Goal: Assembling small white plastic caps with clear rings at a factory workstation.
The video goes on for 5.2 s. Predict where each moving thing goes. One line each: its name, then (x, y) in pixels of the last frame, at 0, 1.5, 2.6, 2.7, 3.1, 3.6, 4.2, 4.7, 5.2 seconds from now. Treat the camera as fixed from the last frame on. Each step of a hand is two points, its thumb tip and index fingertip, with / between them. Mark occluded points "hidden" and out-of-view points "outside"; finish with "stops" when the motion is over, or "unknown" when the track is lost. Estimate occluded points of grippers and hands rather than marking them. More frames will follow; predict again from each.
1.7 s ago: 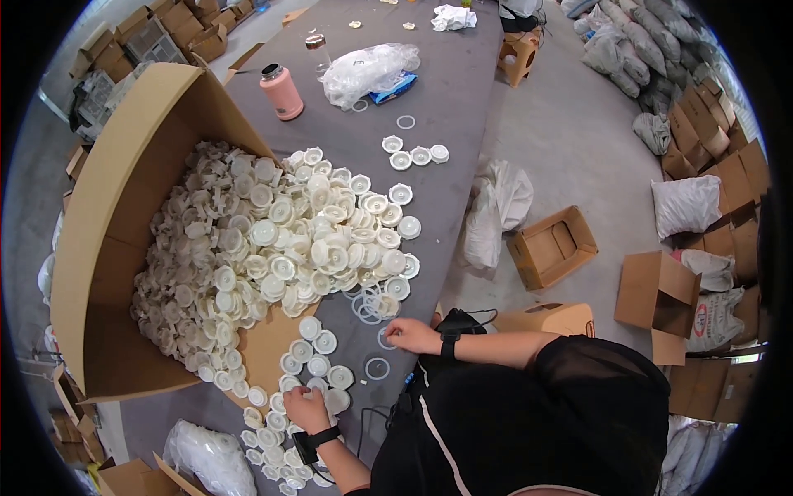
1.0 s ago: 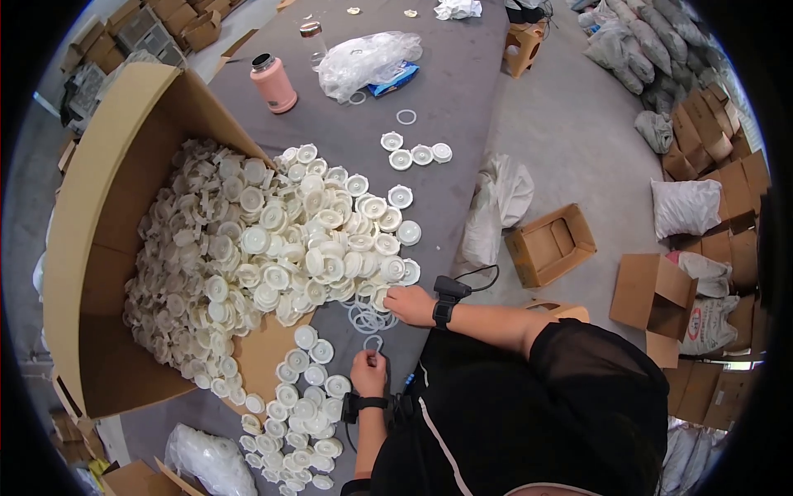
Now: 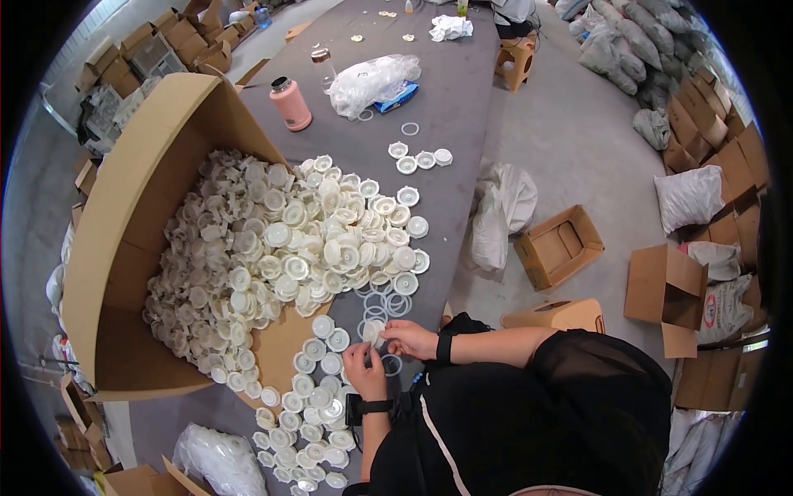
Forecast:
white plastic cap: (405, 284) (356, 327) (362, 327) (361, 331) (357, 338) (367, 347) (353, 374) hidden hidden
clear ring: hidden (345, 351) (351, 335) (352, 338) (357, 343) (367, 349) hidden hidden hidden
left hand: (372, 349)/(368, 347) (340, 362)/(330, 359) (352, 351)/(352, 348) (352, 353)/(352, 350) (358, 357)/(358, 358) (356, 361)/(360, 358) (347, 373)/(343, 379) (369, 325)/(362, 315) (339, 356)/(345, 356)
right hand: (382, 333)/(384, 334) (377, 326)/(369, 319) (376, 330)/(373, 328) (375, 334)/(370, 331) (369, 345)/(366, 342) (378, 333)/(375, 343) (378, 358)/(380, 368) (401, 319)/(400, 326) (380, 306)/(371, 293)

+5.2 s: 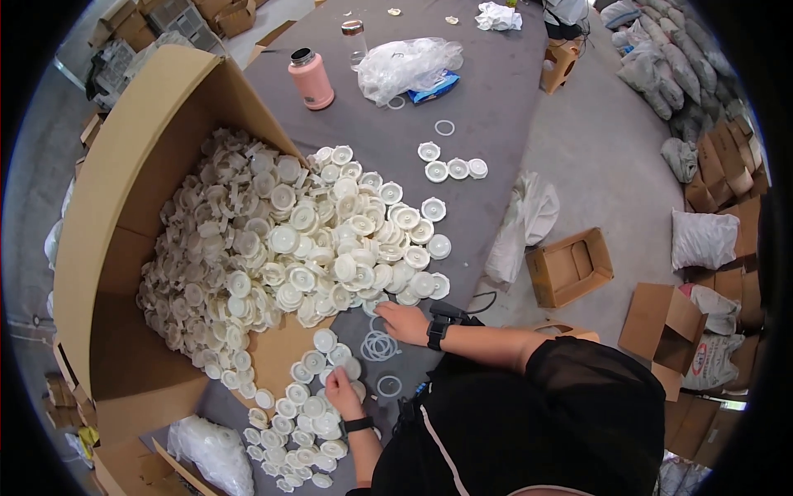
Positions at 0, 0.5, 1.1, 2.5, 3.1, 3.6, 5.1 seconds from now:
white plastic cap: (375, 305) (386, 308) (371, 359) (373, 416) hidden hidden hidden
clear ring: hidden (315, 381) (354, 365) (374, 410) hidden hidden hidden
left hand: (339, 370)/(344, 370) (317, 385)/(315, 378) (353, 375)/(347, 366) (354, 392)/(354, 385) (348, 365)/(338, 361) (359, 320)/(346, 306) (325, 387)/(322, 386)
right hand: (387, 325)/(379, 311) (387, 317)/(389, 309) (380, 352)/(383, 354) (367, 392)/(372, 407) (408, 310)/(407, 300) (378, 317)/(374, 308) (345, 351)/(340, 337)

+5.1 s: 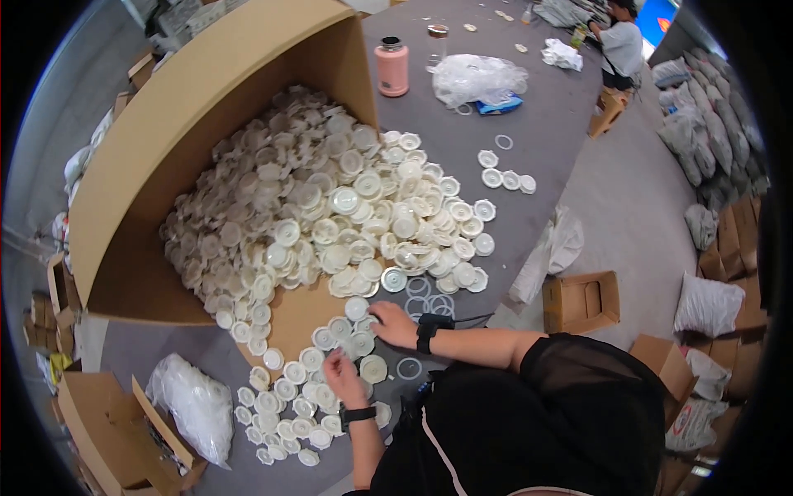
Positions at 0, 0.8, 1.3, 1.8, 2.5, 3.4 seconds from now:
white plastic cap: hidden hidden hidden (345, 289) (365, 323) (379, 342)
clear ring: hidden hidden hidden (333, 349) (345, 353) (370, 345)
left hand: (345, 357)/(341, 356) (297, 358)/(291, 358) (297, 382)/(294, 381) (326, 355)/(322, 352) (345, 358)/(338, 357) (354, 349)/(358, 345)
right hand: (373, 326)/(370, 311) (339, 333)/(328, 318) (324, 368)/(304, 354) (359, 300)/(347, 283) (362, 333)/(371, 309) (385, 325)/(376, 332)

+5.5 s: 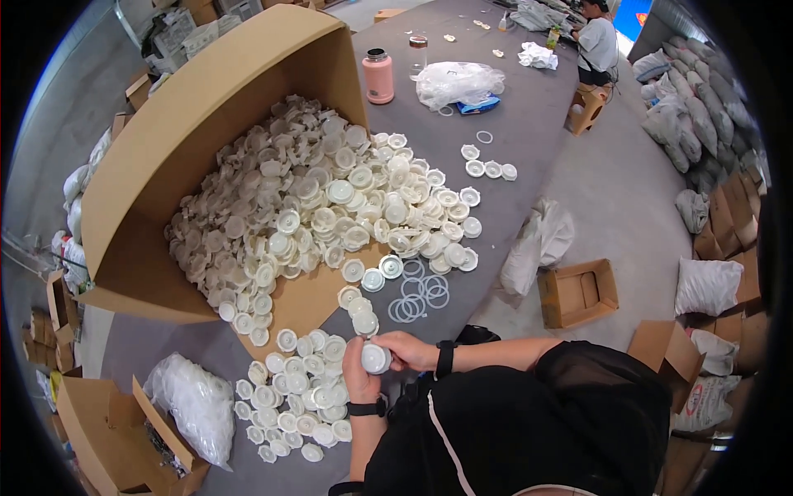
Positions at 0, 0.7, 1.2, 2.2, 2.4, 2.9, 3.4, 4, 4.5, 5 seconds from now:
white plastic cap: (365, 322) (366, 323) (379, 313) (427, 306) (428, 310) (403, 304) (402, 304) (404, 313) (400, 318) (402, 336)
clear ring: hidden hidden hidden (390, 316) (385, 319) (402, 305) (401, 307) (404, 315) (400, 320) (402, 337)
left hand: (356, 340)/(361, 335) (369, 326)/(351, 315) (372, 318)/(366, 311) (383, 326)/(377, 319) (380, 320)/(377, 316) (392, 316)/(390, 319) (399, 319)/(398, 324) (394, 323)/(392, 322) (381, 321)/(389, 316) (382, 320)/(390, 322)
right hand: (377, 334)/(375, 351) (383, 316)/(380, 310) (383, 306)/(382, 311) (431, 295)/(426, 303) (434, 297)/(427, 303) (419, 301)/(407, 301) (413, 310)/(409, 305) (418, 307)/(406, 310) (411, 302)/(399, 309) (396, 315)/(396, 329)

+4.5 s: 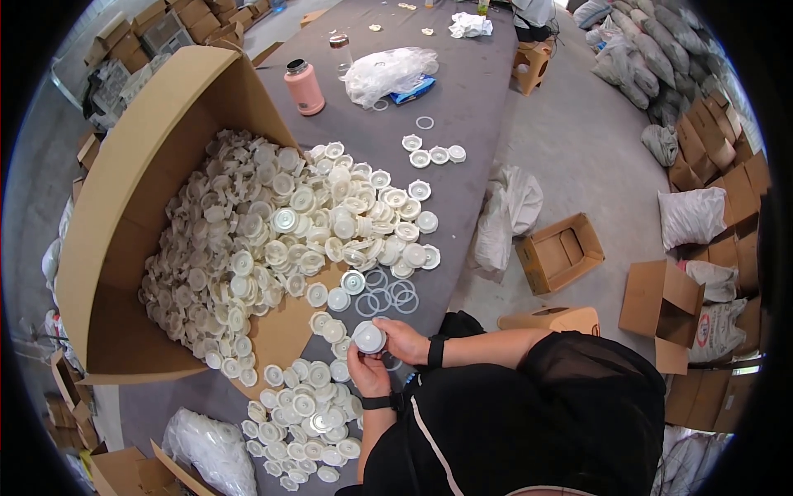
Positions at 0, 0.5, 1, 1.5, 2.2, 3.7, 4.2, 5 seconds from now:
white plastic cap: (369, 336) (375, 354) (367, 340) hidden hidden hidden hidden hidden
clear ring: (369, 339) (375, 355) (367, 342) hidden hidden hidden hidden hidden
white plastic cap: (335, 330) (335, 330) (335, 330) (334, 333) (374, 294) (369, 323) (373, 342) (346, 365)
clear ring: hidden hidden hidden hidden (383, 330) (367, 326) (373, 343) hidden
left hand: (351, 343)/(358, 337) (351, 342)/(361, 342) (358, 355)/(355, 344) (338, 340)/(316, 334) (380, 336)/(371, 333) (357, 337)/(356, 341) (350, 338)/(356, 334) (351, 360)/(339, 359)
right hand: (376, 319)/(365, 328) (363, 336)/(367, 349) (370, 316)/(369, 330) (376, 319)/(376, 329) (378, 291)/(375, 292) (381, 315)/(376, 320) (372, 320)/(367, 331) (367, 351)/(371, 357)

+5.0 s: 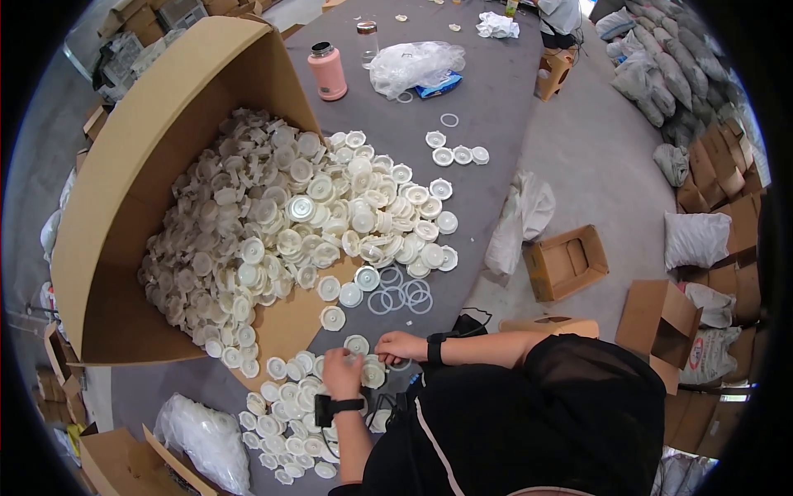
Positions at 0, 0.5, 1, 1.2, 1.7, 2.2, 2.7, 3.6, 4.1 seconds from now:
white plastic cap: (356, 346) (360, 348) (371, 343) (384, 320) (389, 324) (383, 329) (375, 332) (367, 338) (366, 347)
clear ring: (399, 361) (399, 361) (399, 361) (399, 361) (391, 352) (358, 337) (368, 341) (367, 345) (368, 352)
left hand: (359, 357)/(347, 356) (372, 353)/(358, 349) (356, 348)/(352, 346) (393, 358)/(384, 353) (388, 358)/(384, 353) (353, 350)/(348, 349) (373, 353)/(371, 347) (366, 364)/(365, 358) (358, 367)/(340, 362)
right hand: (376, 349)/(379, 355) (373, 340)/(373, 344) (372, 331)/(370, 334) (385, 310)/(385, 313) (396, 315)/(393, 316) (390, 325)/(389, 326) (386, 330)/(384, 330) (380, 343)/(370, 339) (383, 358)/(372, 350)

